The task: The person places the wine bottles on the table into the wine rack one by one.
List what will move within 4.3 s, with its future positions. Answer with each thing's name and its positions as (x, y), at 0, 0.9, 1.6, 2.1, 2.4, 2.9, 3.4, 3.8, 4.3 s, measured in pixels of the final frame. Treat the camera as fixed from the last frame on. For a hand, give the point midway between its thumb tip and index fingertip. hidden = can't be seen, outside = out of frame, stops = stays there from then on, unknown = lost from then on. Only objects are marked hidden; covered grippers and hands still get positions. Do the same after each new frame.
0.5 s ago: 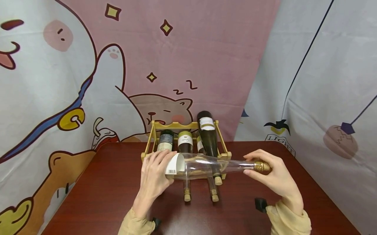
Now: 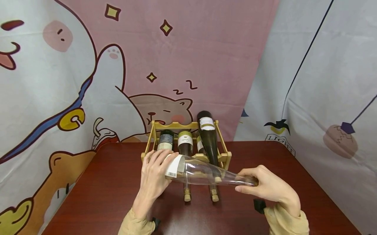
clear wine bottle with white and gold label: (199, 172) (196, 172) (191, 166) (188, 157) (187, 150) (186, 140) (186, 134) (184, 131) (184, 129)
left hand: (176, 164) (174, 162) (168, 157) (167, 156) (165, 152) (164, 152) (168, 159) (168, 160) (170, 162)
right hand: (239, 188) (235, 189) (237, 181) (233, 177) (233, 174) (227, 169) (216, 168) (206, 165) (195, 162)

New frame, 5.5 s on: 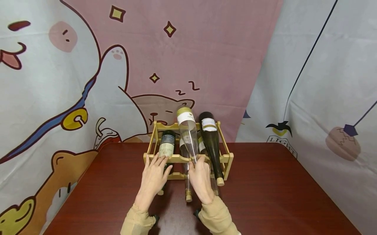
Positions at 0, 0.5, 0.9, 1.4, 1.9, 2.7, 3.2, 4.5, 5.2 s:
right hand: (195, 161) (196, 161) (195, 160) (193, 159) (192, 160) (191, 164) (191, 167) stops

